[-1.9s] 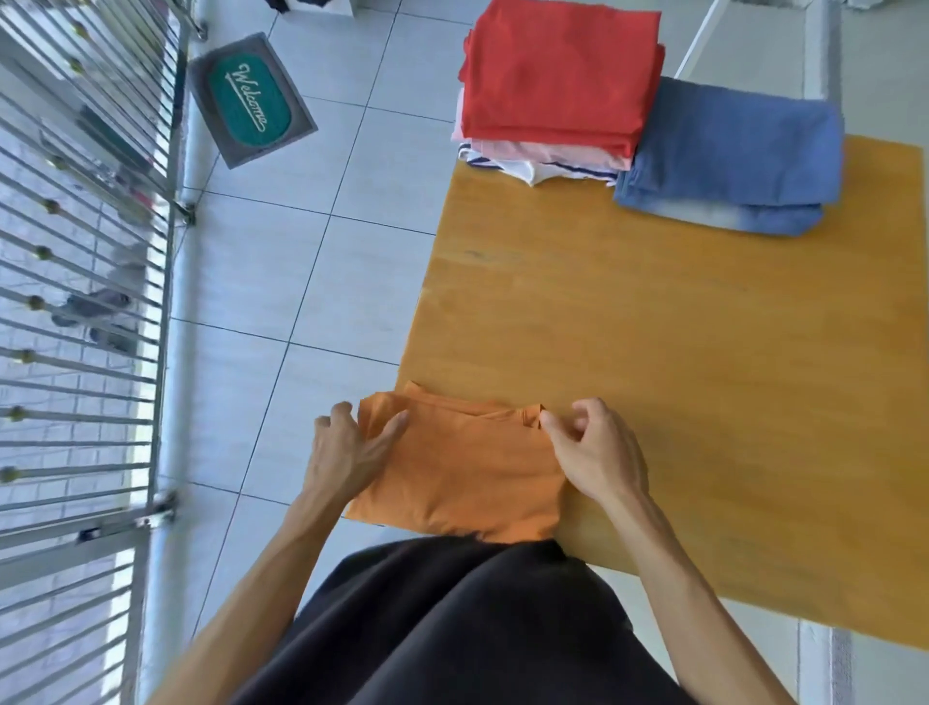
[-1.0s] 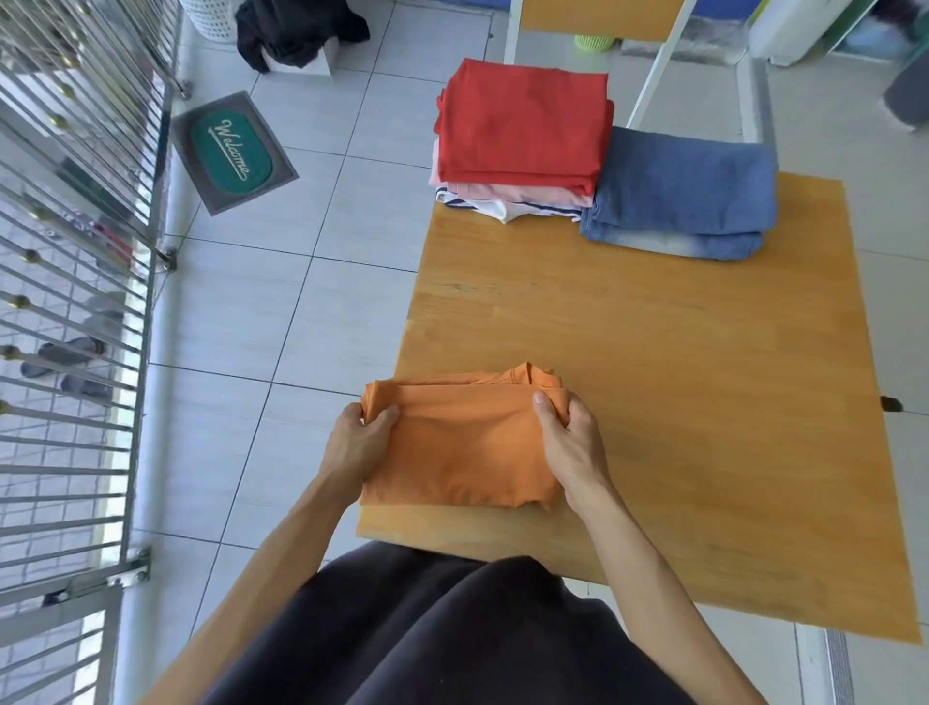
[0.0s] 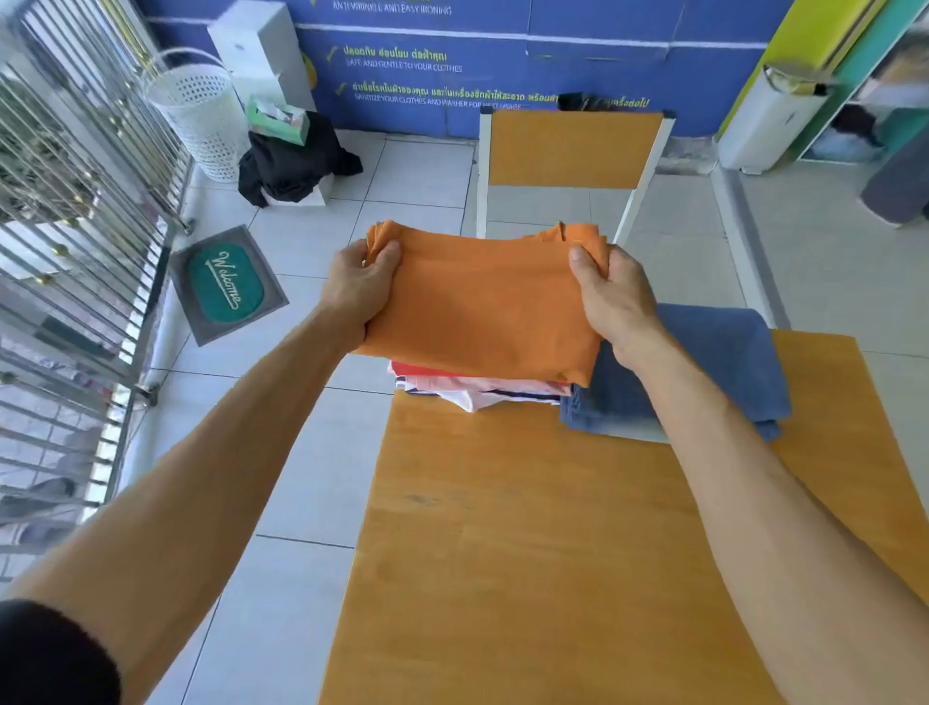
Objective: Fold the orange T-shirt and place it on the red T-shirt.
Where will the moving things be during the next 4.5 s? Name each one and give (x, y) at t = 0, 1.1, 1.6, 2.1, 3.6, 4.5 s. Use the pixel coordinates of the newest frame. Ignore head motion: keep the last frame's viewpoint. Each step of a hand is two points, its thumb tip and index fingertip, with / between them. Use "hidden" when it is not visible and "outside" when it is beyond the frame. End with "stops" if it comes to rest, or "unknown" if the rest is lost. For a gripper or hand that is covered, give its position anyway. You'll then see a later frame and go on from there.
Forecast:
left hand: (398, 237)/(399, 245) (484, 254)/(488, 242) (474, 264)/(468, 242) (426, 264)/(419, 240) (462, 233)/(466, 227) (480, 280)/(479, 253)
right hand: (577, 240)/(572, 266) (562, 306)/(570, 330) (583, 303)/(586, 302) (543, 254)/(550, 235) (492, 269)/(498, 244) (558, 301)/(588, 274)

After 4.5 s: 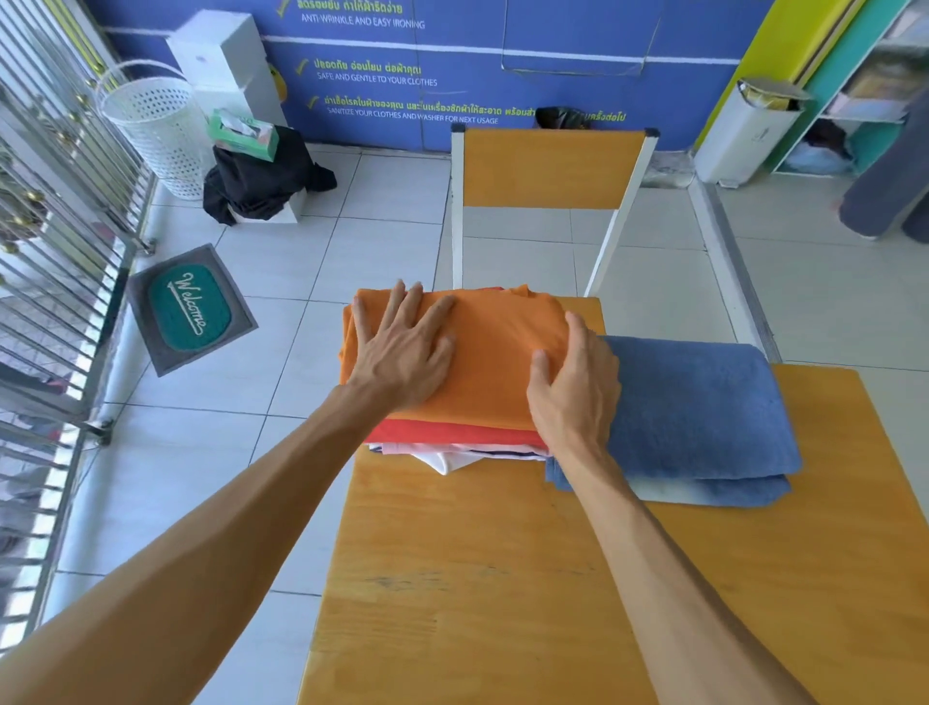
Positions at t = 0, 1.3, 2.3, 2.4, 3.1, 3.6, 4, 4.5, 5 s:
left hand: (450, 326)/(451, 292) (555, 285)/(539, 302) (560, 294)/(536, 311) (564, 288)/(538, 308) (386, 333)/(381, 299) (398, 303)/(384, 269) (440, 333)/(423, 295) (365, 310)/(354, 283) (363, 305)/(367, 331)
right hand: (541, 347)/(574, 315) (554, 392)/(548, 411) (558, 399)/(553, 428) (559, 400)/(554, 432) (498, 323)/(509, 289) (466, 303)/(479, 267) (467, 326)/(487, 286) (450, 323)/(473, 284) (440, 325)/(467, 286)

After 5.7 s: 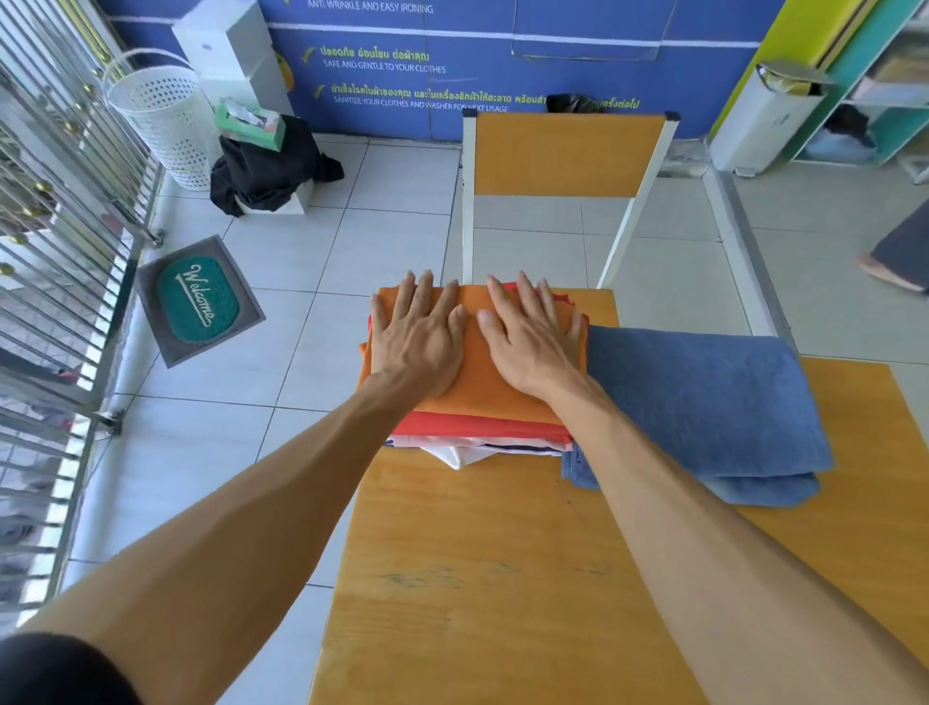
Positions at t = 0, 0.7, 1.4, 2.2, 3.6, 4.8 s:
right hand: (484, 311)/(493, 274) (552, 307)/(577, 330) (567, 307)/(563, 335) (535, 259)/(552, 292) (541, 267)/(577, 297) (480, 336)/(483, 294)

